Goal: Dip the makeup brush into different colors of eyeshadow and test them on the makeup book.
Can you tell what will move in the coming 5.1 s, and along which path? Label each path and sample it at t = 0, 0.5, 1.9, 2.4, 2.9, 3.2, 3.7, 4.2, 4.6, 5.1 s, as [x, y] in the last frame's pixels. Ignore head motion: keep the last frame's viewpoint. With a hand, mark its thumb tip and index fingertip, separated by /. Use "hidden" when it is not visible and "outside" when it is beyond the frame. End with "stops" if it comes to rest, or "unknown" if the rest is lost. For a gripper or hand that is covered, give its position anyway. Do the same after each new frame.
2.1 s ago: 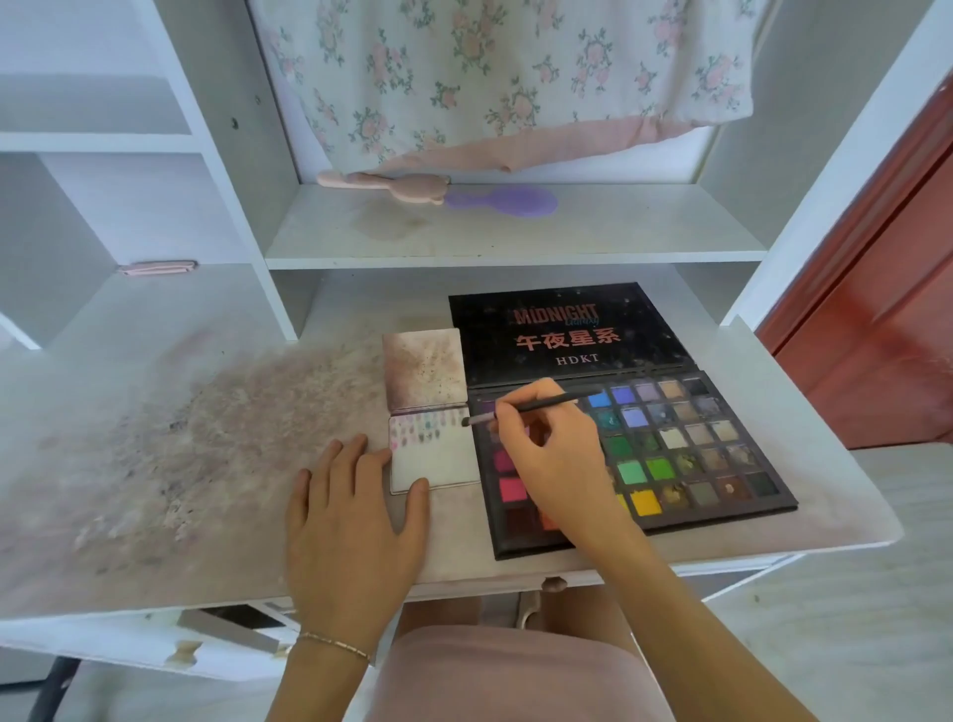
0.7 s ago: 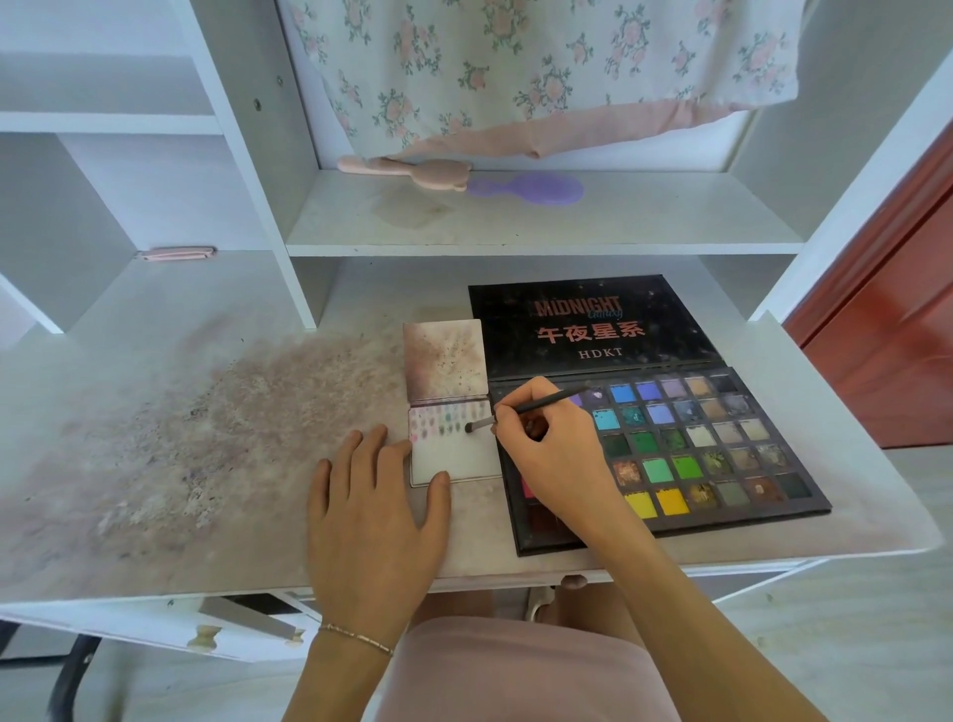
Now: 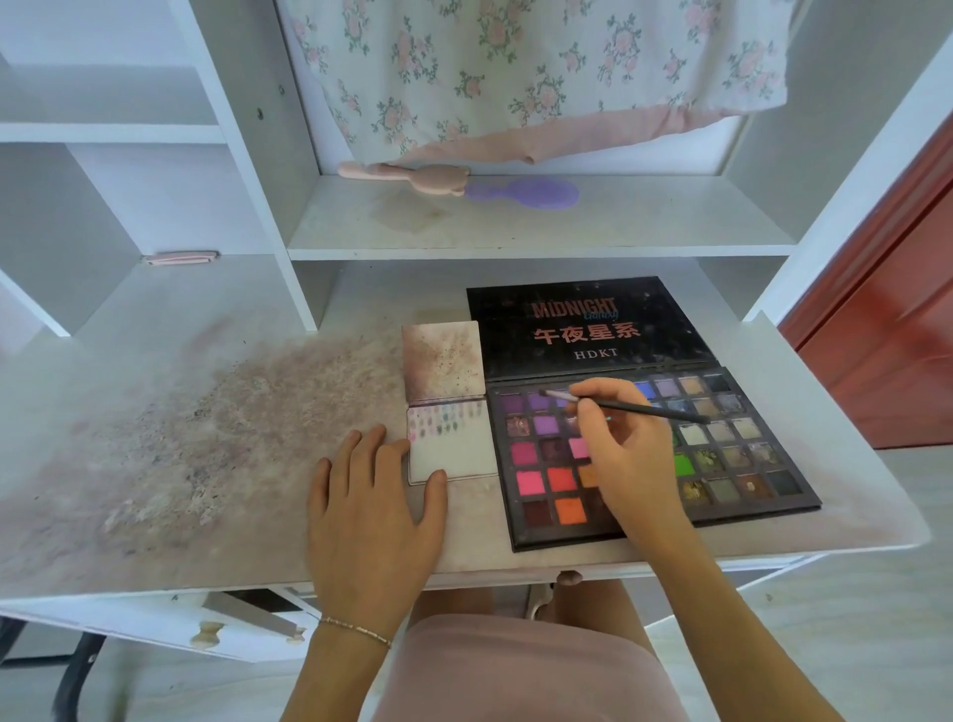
black makeup brush: [625, 406] [824, 405] [769, 395] [537, 398] [523, 403] [524, 403] [523, 405] [524, 406] [549, 391] [728, 424]
right hand: [577, 398]/[566, 393] [780, 407]/[758, 412] [719, 400]/[707, 412] [498, 398]/[501, 404] [485, 404]/[491, 410] [489, 405]/[491, 411] [486, 408]/[490, 412] [487, 408]/[491, 413] [507, 388]/[501, 383] [670, 407]/[657, 401]

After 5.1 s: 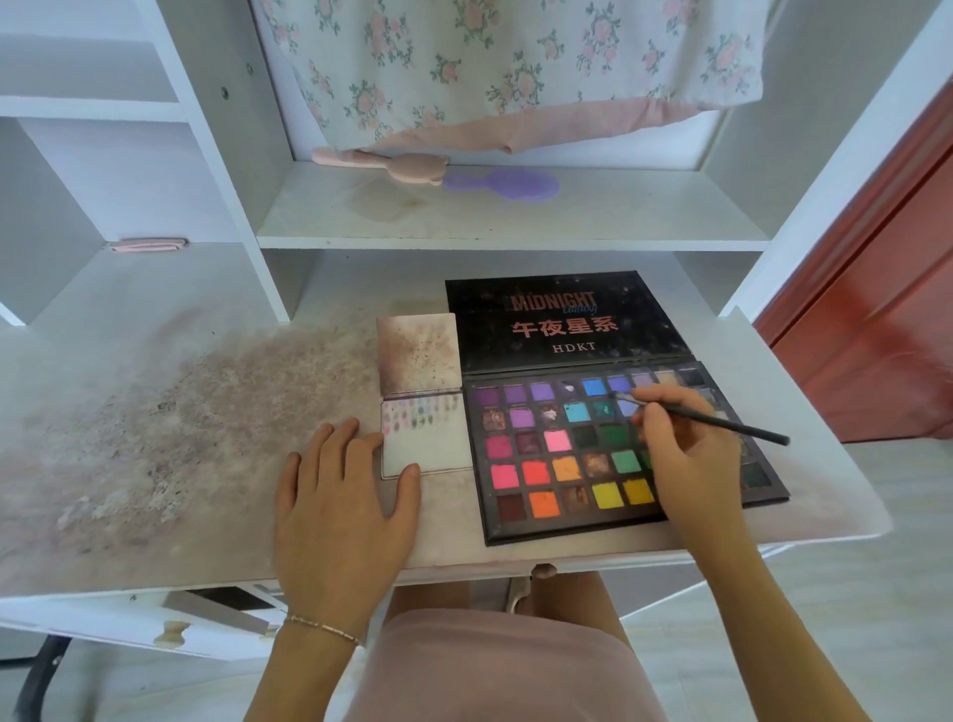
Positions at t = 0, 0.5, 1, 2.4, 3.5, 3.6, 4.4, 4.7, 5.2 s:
black makeup brush: [700, 417] [821, 430] [799, 428] [510, 403] [601, 434] [612, 445] [584, 415] stops
black eyeshadow palette: [590, 392] [590, 392] [590, 392] [590, 392] [590, 392] [590, 392] [587, 368] stops
right hand: [644, 400]/[631, 394] [772, 419]/[766, 410] [756, 417]/[751, 411] [478, 401]/[472, 404] [559, 421]/[541, 413] [570, 427]/[551, 422] [542, 414]/[532, 422] [535, 418]/[526, 431] [536, 416]/[525, 432]

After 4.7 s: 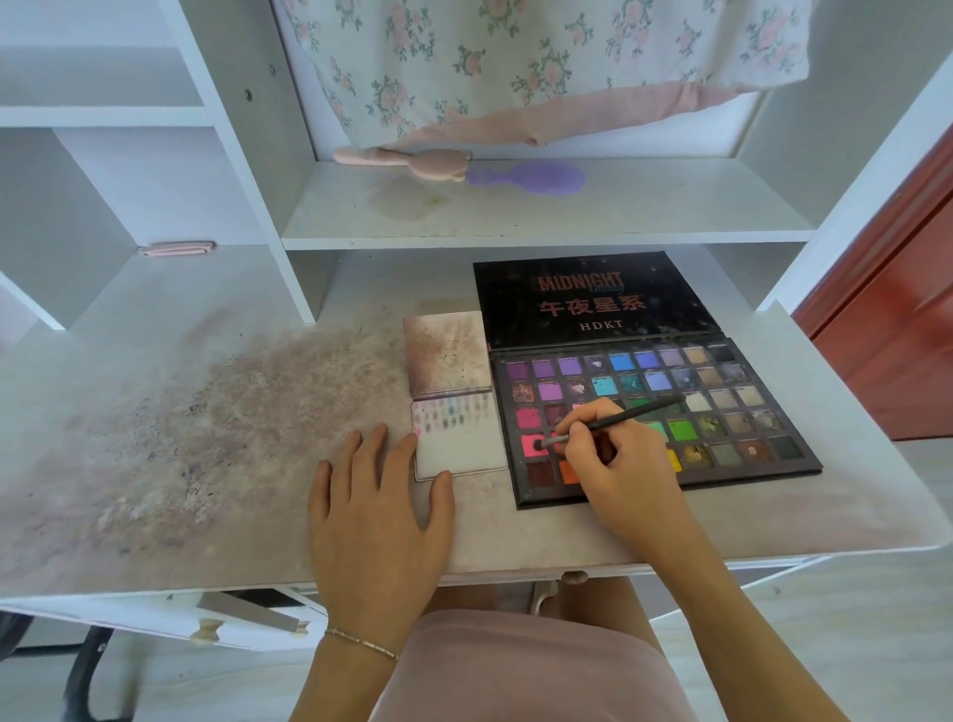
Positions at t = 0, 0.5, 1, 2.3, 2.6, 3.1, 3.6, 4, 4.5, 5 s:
black makeup brush: [610, 420] [610, 419] [626, 411] [477, 413] [477, 414] [479, 414] [589, 393] [662, 428] [649, 426] [645, 418]
left hand: [437, 477]/[408, 448] [441, 476]/[407, 449] [436, 483]/[402, 452] [426, 487]/[415, 470] stops
right hand: [566, 421]/[556, 435] [567, 419]/[556, 436] [579, 408]/[564, 416] [445, 422]/[439, 421] [444, 424]/[440, 423] [447, 422]/[439, 423] [540, 385]/[523, 372] [616, 418]/[600, 417] [597, 427]/[596, 439] [592, 408]/[583, 412]

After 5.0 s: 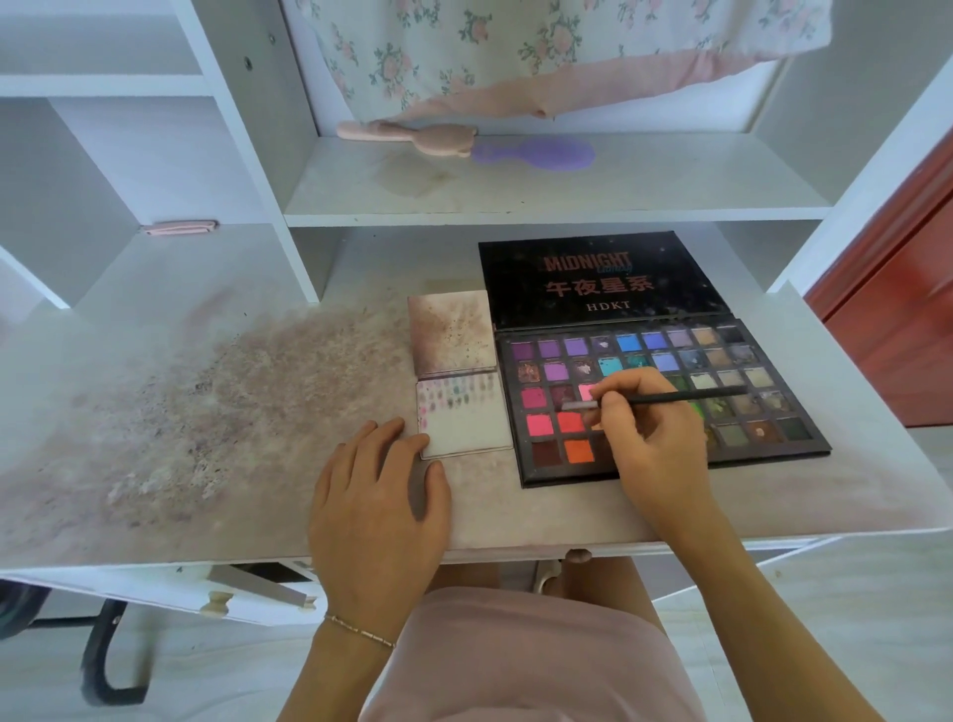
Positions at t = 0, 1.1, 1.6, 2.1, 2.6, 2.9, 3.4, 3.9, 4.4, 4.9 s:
black makeup brush: [652, 397] [493, 395] [492, 395] [494, 396] [610, 377] [705, 373] [667, 382] [676, 381] [512, 383] [501, 389]
right hand: [599, 387]/[590, 391] [461, 401]/[456, 401] [460, 400]/[454, 402] [462, 403]/[453, 402] [568, 371]/[547, 361] [656, 376]/[642, 389] [624, 389]/[614, 395] [630, 385]/[623, 386] [473, 387]/[473, 391] [465, 394]/[466, 398]

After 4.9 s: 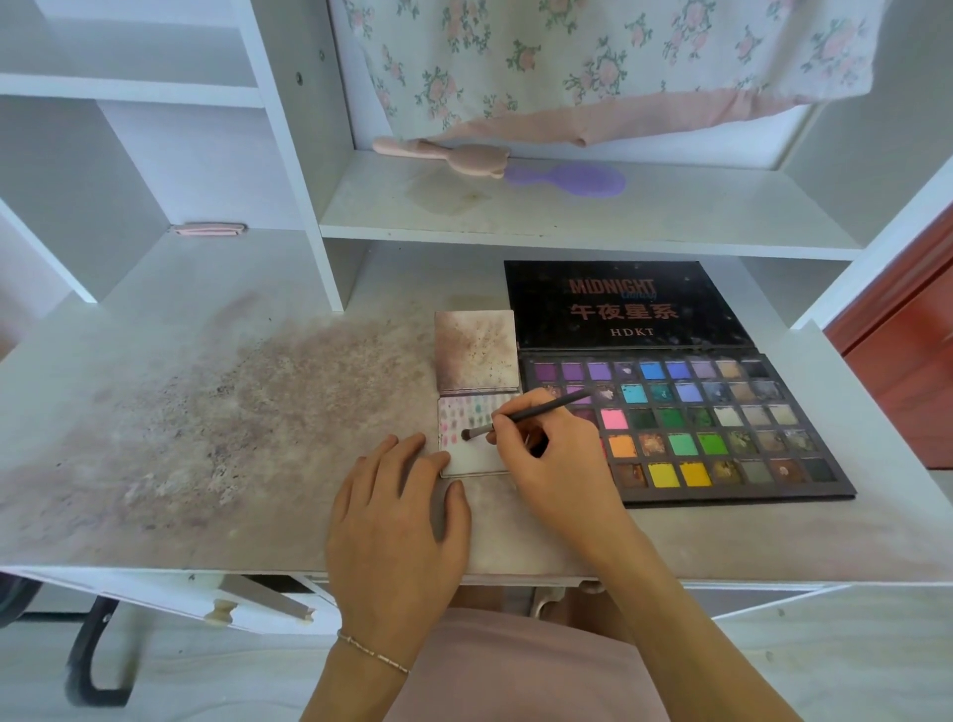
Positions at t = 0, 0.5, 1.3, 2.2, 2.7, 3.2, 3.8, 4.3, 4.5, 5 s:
black makeup brush: [527, 412] [528, 418] [526, 417] [728, 417] [722, 432] [752, 428] [754, 428] [555, 405] [540, 413] [534, 416]
right hand: [489, 414]/[492, 420] [490, 422]/[490, 423] [490, 419]/[493, 424] [669, 403]/[659, 416] [667, 427]/[661, 431] [686, 423]/[682, 433] [695, 423]/[686, 430] [511, 407]/[512, 412] [499, 416]/[497, 419] [495, 421]/[494, 423]

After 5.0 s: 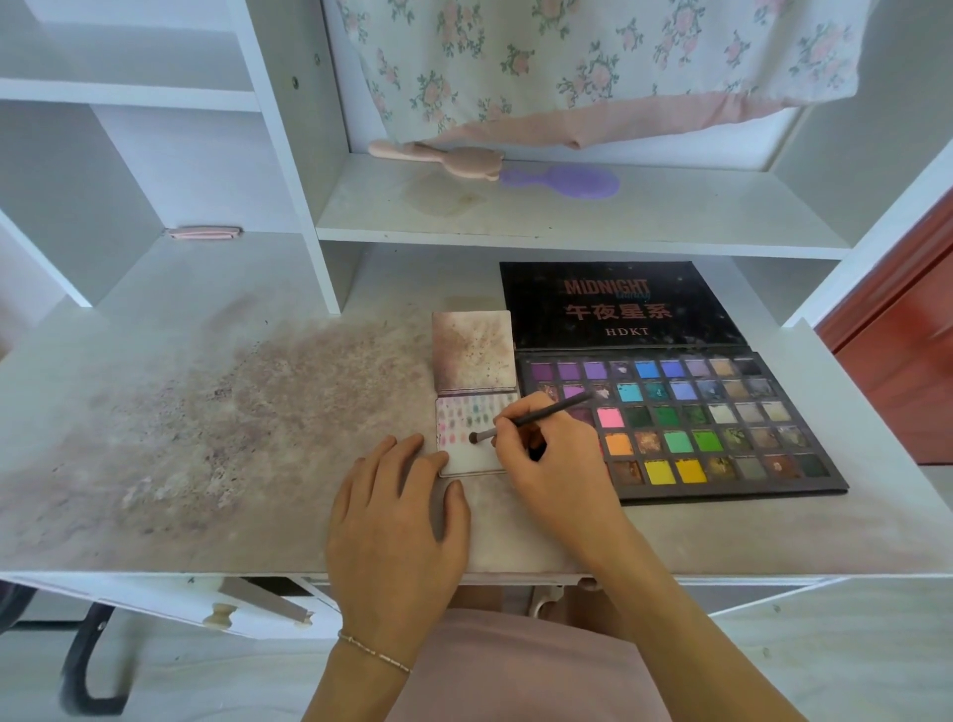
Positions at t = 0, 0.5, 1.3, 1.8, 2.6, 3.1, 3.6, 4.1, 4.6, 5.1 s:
black makeup brush: [532, 415] [528, 413] [530, 417] [589, 407] [773, 449] [768, 446] [653, 435] [546, 413] stops
right hand: [493, 420]/[492, 423] [492, 418]/[492, 416] [493, 421]/[493, 423] [544, 399]/[530, 395] [720, 433]/[709, 431] [712, 438]/[705, 444] [602, 426]/[604, 429] [512, 410]/[509, 412] stops

